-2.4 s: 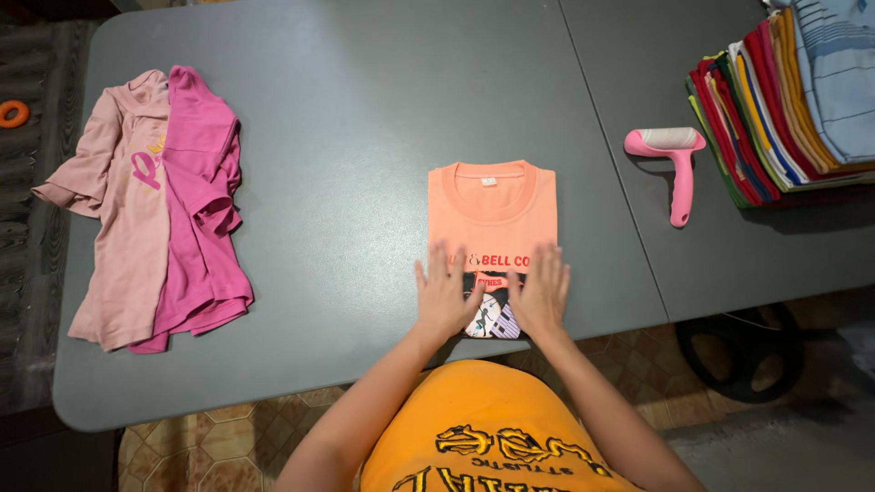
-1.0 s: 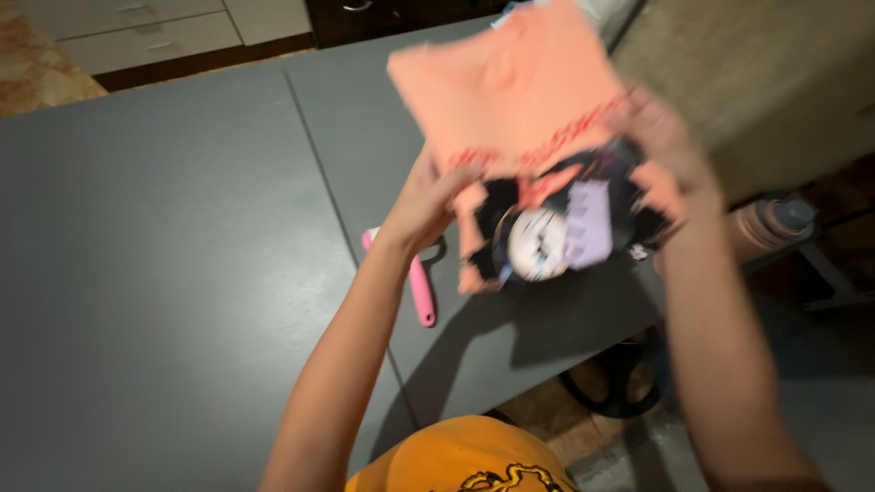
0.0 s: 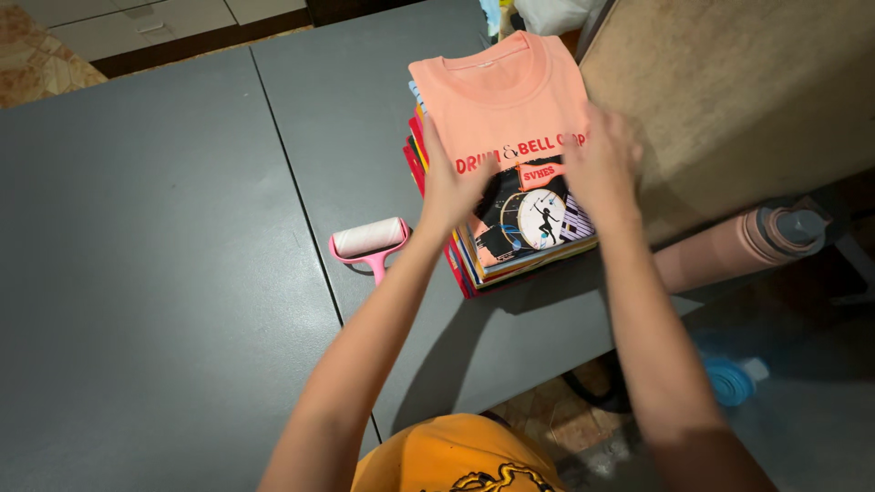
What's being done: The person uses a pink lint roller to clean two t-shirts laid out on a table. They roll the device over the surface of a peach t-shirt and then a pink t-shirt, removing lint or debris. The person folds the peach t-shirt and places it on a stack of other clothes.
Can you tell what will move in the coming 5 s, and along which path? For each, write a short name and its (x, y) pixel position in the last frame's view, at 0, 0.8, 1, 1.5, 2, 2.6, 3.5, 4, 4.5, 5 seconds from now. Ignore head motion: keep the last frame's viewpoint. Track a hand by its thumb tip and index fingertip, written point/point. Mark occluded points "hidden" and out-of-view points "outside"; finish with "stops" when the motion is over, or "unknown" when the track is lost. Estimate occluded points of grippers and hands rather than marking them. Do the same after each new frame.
light pink Princess t-shirt: outside outside outside outside outside outside (153, 380) (219, 364) (205, 380) (180, 417)
left hand: (488, 161)/(424, 119) (445, 213)/(429, 176) (389, 282)/(393, 258) (173, 408)/(203, 403) outside outside (34, 374)/outside (126, 368)/(138, 364) (63, 394)/(129, 367) (40, 394)/(70, 368)
right hand: (564, 141)/(584, 106) (463, 187)/(479, 138) (359, 269)/(352, 226) (240, 388)/(226, 362) (257, 389)/(243, 369) (250, 391)/(234, 371) (324, 381)/(325, 362) (376, 370)/(362, 335) (386, 333)/(383, 324) (328, 391)/(341, 371)

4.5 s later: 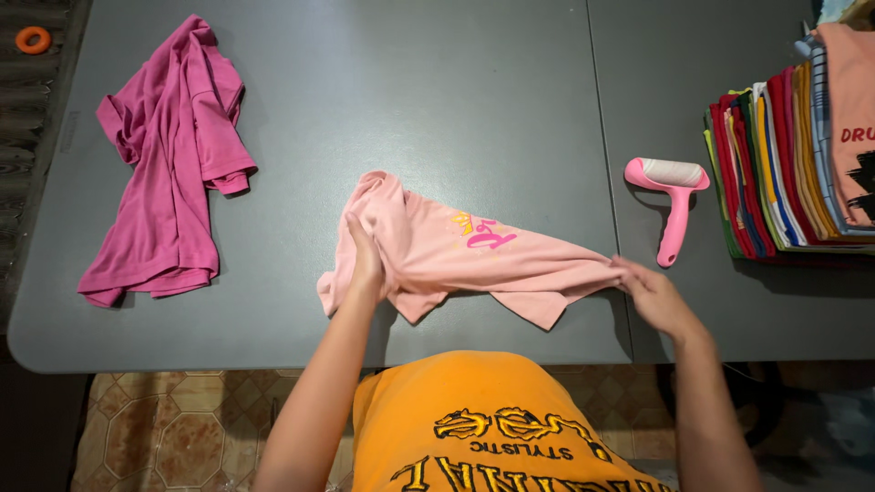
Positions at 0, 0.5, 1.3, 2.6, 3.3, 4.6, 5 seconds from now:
light pink Princess t-shirt: (465, 253) (458, 273) (399, 123) (451, 225) (465, 227) (487, 190) (486, 199)
left hand: (368, 216)/(404, 217) (388, 205)/(398, 194) (356, 229)/(330, 211) (414, 234)/(398, 202) (399, 158)/(387, 134) (400, 228)/(372, 206) (443, 335)/(437, 296)
right hand: (627, 276)/(616, 268) (568, 305)/(574, 293) (566, 219)/(566, 183) (453, 266)/(458, 231) (570, 190)/(594, 170) (647, 228)/(681, 207) (663, 216)/(682, 204)

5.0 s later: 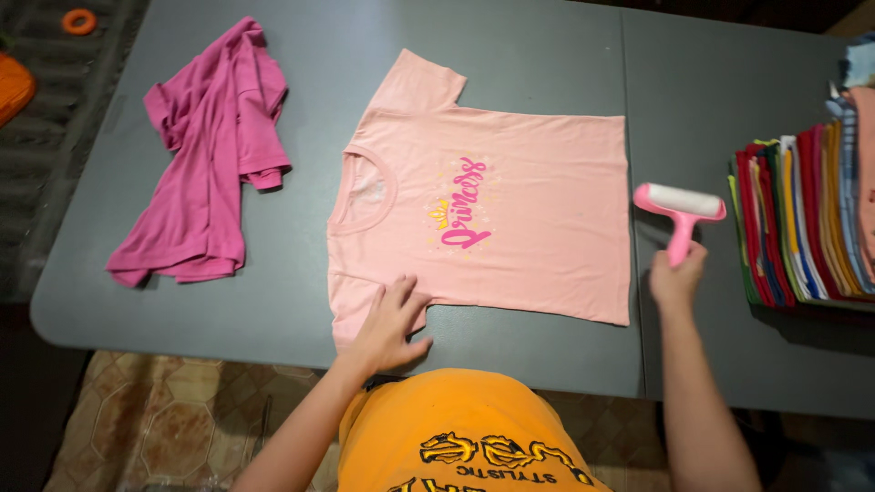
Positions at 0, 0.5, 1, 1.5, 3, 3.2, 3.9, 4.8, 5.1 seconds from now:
light pink Princess t-shirt: (485, 208) (480, 219) (447, 235) stops
pink lint roller: (682, 216) (561, 213) (474, 185) (410, 98) (393, 94) (424, 126) (411, 102) (400, 112) (387, 103)
left hand: (424, 338)/(423, 298) (395, 331)/(400, 318) (386, 208)/(370, 181) (379, 212)/(358, 181) (377, 218)/(358, 188) stops
right hand: (664, 251)/(684, 242) (554, 248)/(563, 243) (482, 219)/(495, 194) (420, 120)/(421, 92) (408, 127)/(405, 95) (435, 147)/(437, 121) (422, 121)/(423, 99) (418, 141)/(421, 114) (401, 126)/(403, 101)

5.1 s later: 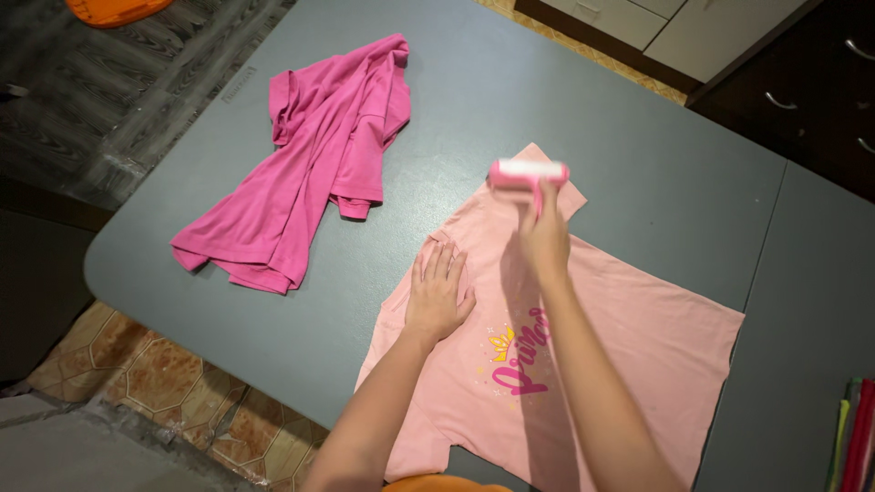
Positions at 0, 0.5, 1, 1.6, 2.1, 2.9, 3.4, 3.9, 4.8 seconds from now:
pink lint roller: (532, 180) (523, 220) (531, 260) (513, 221) (480, 208) (515, 218) (574, 227) (572, 241) (578, 240)
left hand: (471, 291)/(461, 251) (473, 293)/(463, 252) (474, 297)/(458, 258) (467, 321)/(443, 278) (465, 323)/(441, 277) (464, 314)/(442, 274) stops
right hand: (532, 206)/(544, 179) (526, 250)/(533, 219) (538, 303)/(545, 272) (520, 257)/(528, 226) (489, 227)/(494, 201) (518, 261)/(531, 227) (556, 257)/(581, 227) (565, 263)/(580, 235) (570, 270)/(579, 238)

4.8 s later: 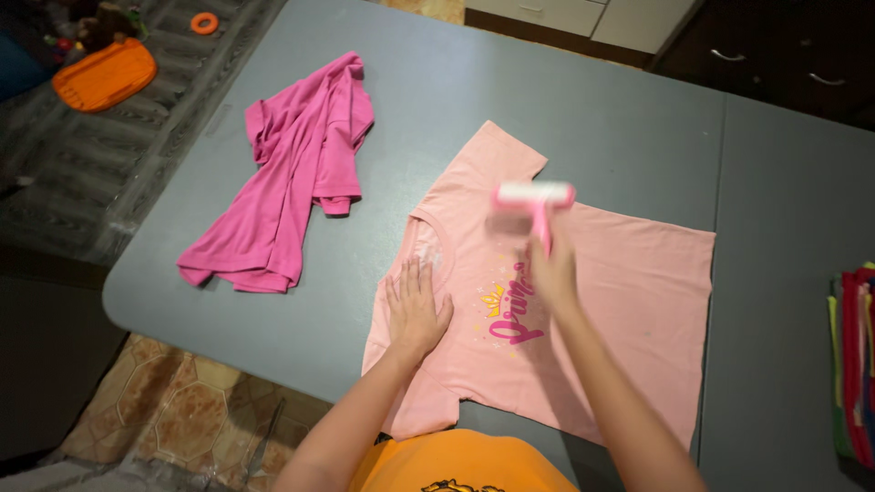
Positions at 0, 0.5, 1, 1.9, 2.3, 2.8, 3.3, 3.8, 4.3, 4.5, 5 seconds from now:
pink lint roller: (537, 205) (503, 186) (471, 206) (460, 210) (474, 175) (513, 138) (492, 154) (479, 188) (518, 223) (531, 255) (543, 269)
left hand: (448, 298)/(424, 262) (448, 300)/(425, 264) (449, 300)/(425, 264) (449, 302)/(429, 265) (453, 293)/(423, 257) (441, 256)/(432, 226) (441, 253)/(432, 225) (440, 251)/(432, 222) (441, 248)/(429, 219) (441, 250)/(429, 220) (421, 248)/(403, 213)
right hand: (535, 233)/(539, 204) (505, 204)/(513, 175) (473, 228)/(479, 197) (464, 235)/(468, 208) (472, 201)/(482, 173) (514, 150)/(522, 127) (490, 171)/(501, 144) (480, 215)/(493, 190) (517, 260)/(528, 234) (526, 286)/(537, 260) (537, 305)/(551, 270)

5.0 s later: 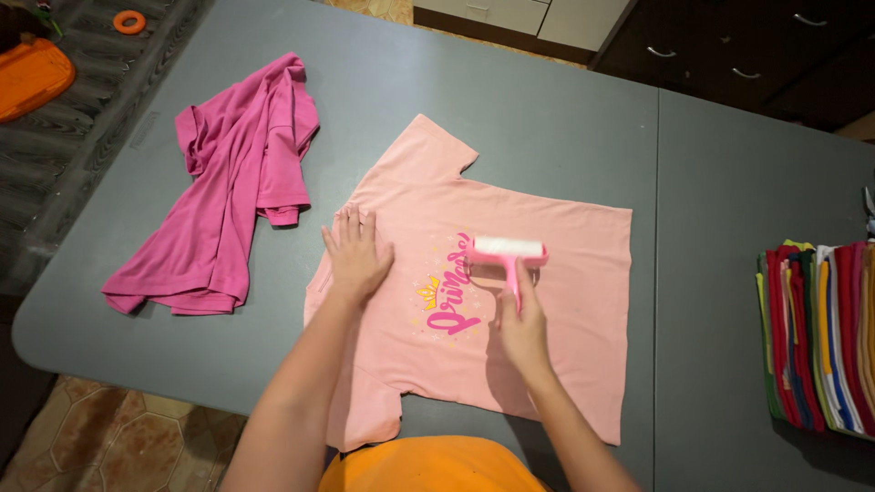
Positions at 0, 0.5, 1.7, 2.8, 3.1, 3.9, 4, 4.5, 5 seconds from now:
pink lint roller: (509, 260) (559, 225) (538, 198) (584, 199) (587, 247) (544, 266) (540, 229) (515, 241) (561, 264)
left hand: (390, 247)/(370, 214) (498, 314)/(475, 269) (503, 309)/(478, 264) (502, 308)/(477, 263) (500, 307)/(476, 263) (497, 306)/(479, 265) (498, 306)/(477, 265) stops
right hand: (506, 296)/(517, 261) (558, 247)/(571, 221) (540, 220)/(548, 196) (582, 221)/(594, 195) (585, 276)/(595, 246) (548, 300)/(557, 269) (538, 255)/(546, 227) (516, 271)/(524, 245) (561, 299)/(572, 267)

